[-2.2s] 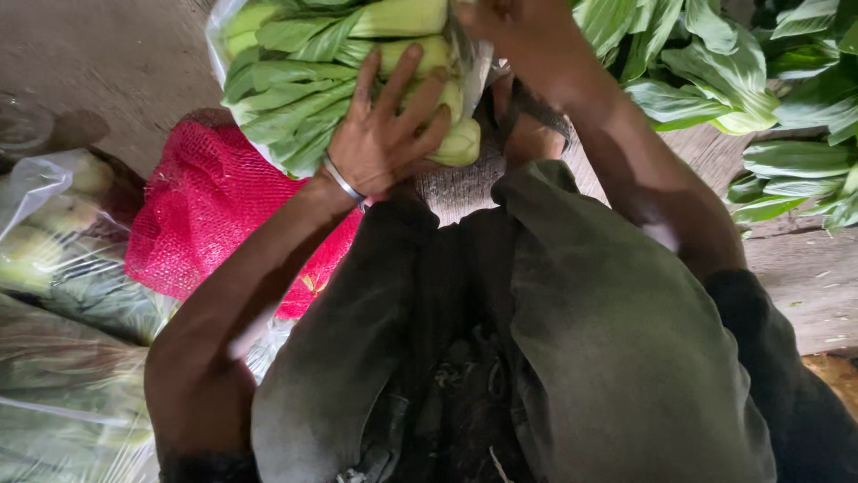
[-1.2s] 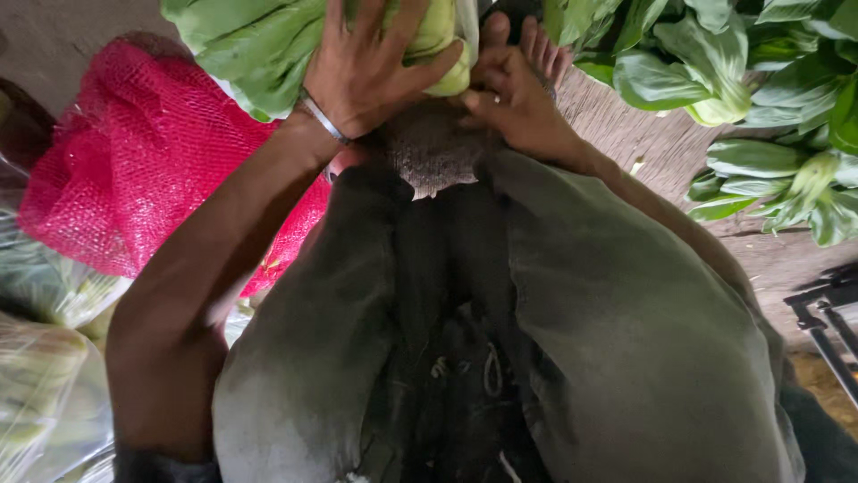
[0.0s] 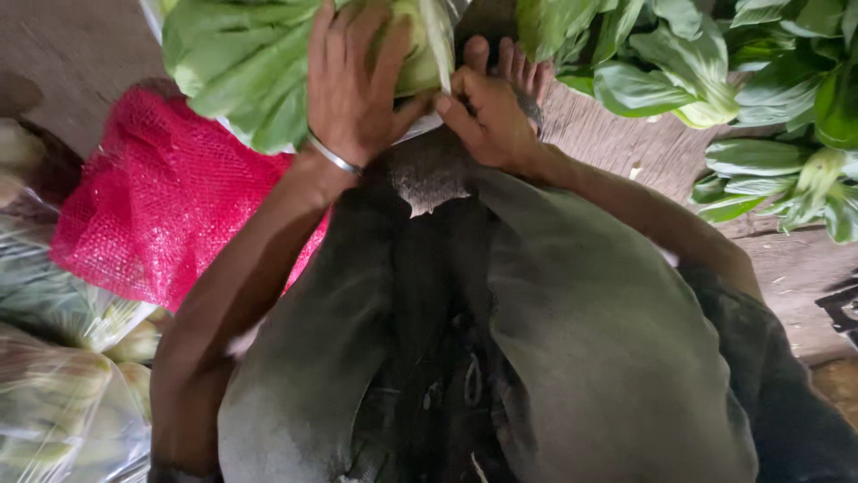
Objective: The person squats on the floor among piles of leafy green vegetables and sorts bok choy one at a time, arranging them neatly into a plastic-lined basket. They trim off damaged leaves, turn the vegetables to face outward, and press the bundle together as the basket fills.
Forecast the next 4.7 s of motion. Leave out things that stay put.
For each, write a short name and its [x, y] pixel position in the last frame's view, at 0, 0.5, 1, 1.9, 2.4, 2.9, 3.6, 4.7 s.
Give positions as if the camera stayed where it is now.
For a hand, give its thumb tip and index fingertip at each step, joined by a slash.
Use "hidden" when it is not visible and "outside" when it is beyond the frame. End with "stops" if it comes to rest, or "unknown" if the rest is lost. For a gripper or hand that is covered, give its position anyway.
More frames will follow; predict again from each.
clear plastic bag of bok choy: [306, 64] [309, 29] [311, 10] [305, 30] [316, 38] [335, 33] [334, 4] [357, 14]
bok choy with wilted leaves: [570, 27] [570, 27] [570, 27] [570, 27] [570, 27] [570, 27] [570, 27] outside
left hand: [425, 94]/[409, 27] [397, 64]/[387, 34] [398, 101]/[383, 30] [394, 64]/[386, 12] [366, 13]/outside outside outside outside
right hand: [441, 107]/[458, 104] [420, 121]/[435, 109] [416, 122]/[432, 108] [427, 89]/[452, 79] outside outside outside outside

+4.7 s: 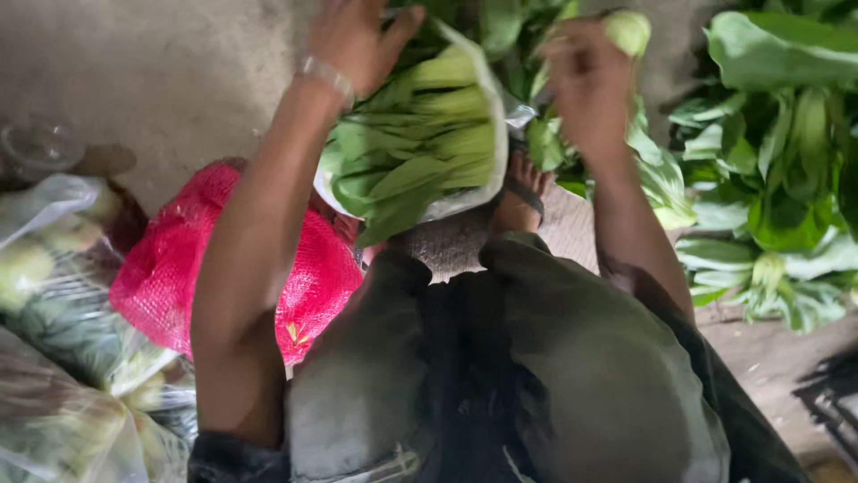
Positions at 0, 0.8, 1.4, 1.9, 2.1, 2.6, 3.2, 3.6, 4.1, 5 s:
clear plastic bag of bok choy: [413, 134] [403, 149] [397, 142] [371, 128] [355, 121] [336, 122] [365, 112] [363, 113] [367, 112] [385, 98]
bok choy with wilted leaves: [623, 67] [653, 106] [633, 101] stops
left hand: [424, 25]/outside [437, 114]/[429, 90] [399, 122]/[405, 111] [315, 89]/[271, 76] [266, 92]/[239, 67] [337, 196]/[325, 169] [368, 176]/[353, 148] [391, 171]/[366, 129] [381, 100]/[325, 32] [406, 80]/[378, 34]
right hand: [564, 56]/[565, 37] [649, 79]/[725, 17] [461, 182]/[492, 162] [409, 197]/[411, 212] [398, 195]/[408, 201] [377, 222]/[385, 224] [454, 57]/[442, 40] [464, 40]/[450, 17] [510, 43]/[449, 27] [441, 7]/outside

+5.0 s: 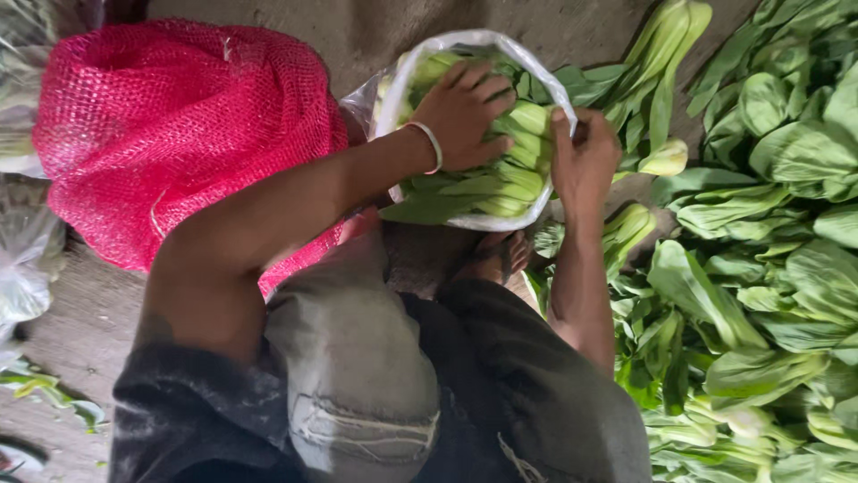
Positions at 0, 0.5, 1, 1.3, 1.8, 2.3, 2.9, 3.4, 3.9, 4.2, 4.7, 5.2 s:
clear plastic bag of bok choy: [469, 134] [477, 130] [470, 134] [468, 147] [484, 137] [496, 143] [509, 119] [495, 113] [491, 129] [471, 133] [494, 126] [517, 119]
left hand: [503, 139]/[508, 95] [536, 139]/[550, 117] [540, 123]/[546, 79] [476, 66]/[478, 28] [403, 137]/[395, 122] [413, 164]/[401, 155] [467, 183]/[443, 165] [458, 130]/[422, 97] [479, 57]/[457, 53] [404, 11]/[417, 6] unknown
right hand: [558, 119]/[572, 117] [570, 112]/[573, 118] [560, 119]/[568, 116] [529, 184]/[559, 168] [527, 228]/[534, 221] [538, 223]/[551, 205] [554, 218]/[571, 201] [504, 232]/[539, 188] [433, 176]/[435, 109] [416, 176]/[421, 104] unknown

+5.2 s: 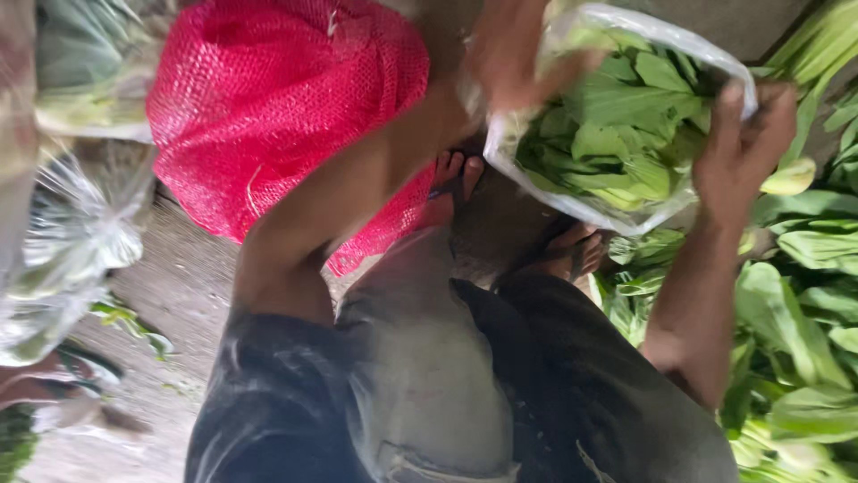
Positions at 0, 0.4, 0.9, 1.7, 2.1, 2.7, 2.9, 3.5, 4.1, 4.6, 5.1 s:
clear plastic bag of bok choy: [617, 118] [619, 99] [612, 97] [625, 114] [676, 144] outside stops
bok choy with wilted leaves: [702, 269] [702, 269] [702, 269] [702, 269] [702, 269] [686, 261] stops
plump bok choy head: hidden hidden hidden hidden hidden hidden hidden [633, 273] [617, 228] [652, 229] [697, 264]
small bok choy head: hidden hidden hidden hidden hidden hidden hidden [727, 417] [727, 417] [704, 368] [748, 344]
left hand: [615, 92]/[597, 37] [604, 180]/[634, 115] [586, 163]/[607, 118] [556, 36]/[541, 9] [525, 51]/outside [660, 216]/[726, 172] [624, 247]/[683, 210] [666, 288]/[678, 245] [680, 212]/[676, 195] [684, 236]/[701, 209] [678, 302]/[727, 252]
right hand: [723, 100]/[728, 121] [749, 105]/[754, 119] [713, 143]/[738, 134] [691, 160]/[711, 150] [686, 269]/[707, 275] [653, 224]/[701, 235] [693, 291]/[713, 316] [625, 302]/[670, 279] [655, 293]/[683, 337] [639, 356]/[688, 332] [667, 326]/[696, 271]

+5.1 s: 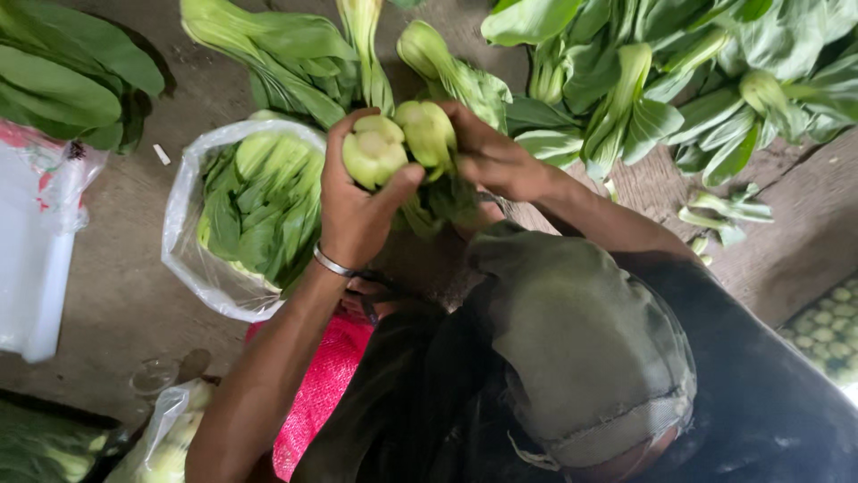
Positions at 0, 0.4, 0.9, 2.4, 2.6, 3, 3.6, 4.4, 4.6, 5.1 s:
plump bok choy head: [375, 154] [349, 146] [362, 182] [157, 231] [183, 209] [233, 183] [275, 201] [270, 213] [260, 196] [258, 158]
small bok choy head: [429, 141] [406, 142] [396, 165] [230, 212] [240, 193] [268, 175] [288, 177] [296, 192] [287, 169] [286, 154]
broad-leaved bok choy head: hidden hidden hidden hidden hidden [547, 81] [378, 160] [380, 156] [358, 158] [315, 187]
left hand: [420, 169]/[371, 112] [393, 157]/[352, 112] [409, 191]/[350, 144] [172, 239]/[142, 196] [225, 210]/[185, 177] [300, 181]/[237, 150] [322, 187]/[250, 160] [327, 212]/[255, 171] [302, 187]/[248, 170] [342, 237]/[236, 174]
right hand: [451, 177]/[421, 108] [444, 126]/[409, 109] [409, 193]/[418, 152] [504, 137]/[495, 114] [578, 92]/[534, 65] [549, 117]/[536, 44] [393, 198]/[351, 122] [388, 225]/[360, 113] [351, 225]/[348, 106] [355, 230]/[328, 135]

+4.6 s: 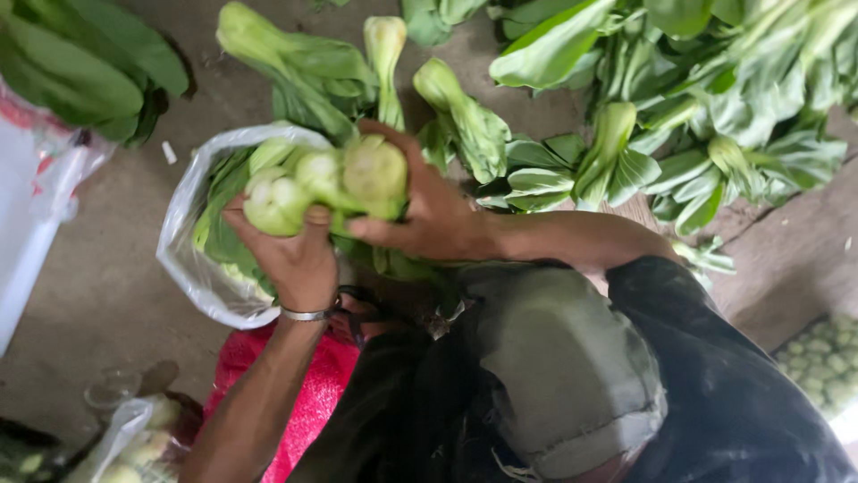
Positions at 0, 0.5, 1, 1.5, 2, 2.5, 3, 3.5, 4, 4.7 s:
clear plastic bag of bok choy: [235, 228] [235, 228] [235, 228] [235, 228] [235, 228] [235, 228] [235, 228] [235, 228] [272, 207] [300, 166]
plump bok choy head: [276, 204] [282, 167] [265, 143] [274, 145] [215, 116] [329, 95] [245, 190] [258, 229] [260, 232] [274, 237]
small bok choy head: [322, 177] [311, 168] [271, 172] [284, 170] [264, 105] [351, 58] [210, 125] [228, 203] [211, 207] [227, 217]
broad-leaved bok choy head: [375, 177] [332, 200] [304, 225] [310, 216] [307, 143] [407, 60] [187, 82] [205, 179] [168, 184] [182, 206]
pale-stemmed bok choy head: hidden hidden hidden hidden [470, 147] [442, 39] [139, 37] [160, 159] [142, 174] [163, 198]
left hand: [320, 199]/[265, 178] [354, 250]/[250, 181] [318, 256]/[232, 148] [319, 240]/[245, 143] [354, 173]/[182, 112] [399, 168]/[248, 190] [368, 251]/[244, 249] [349, 248]/[250, 257] [204, 213]/[210, 212] [236, 162]/[254, 161]
right hand: [362, 240]/[372, 129] [370, 243]/[352, 153] [459, 121]/[437, 95] [459, 138]/[453, 111] [475, 184]/[446, 78] [457, 74]/[448, 27] [264, 123]/[194, 78] [245, 183]/[203, 179] [247, 199]/[112, 175] [196, 216]/[151, 179]

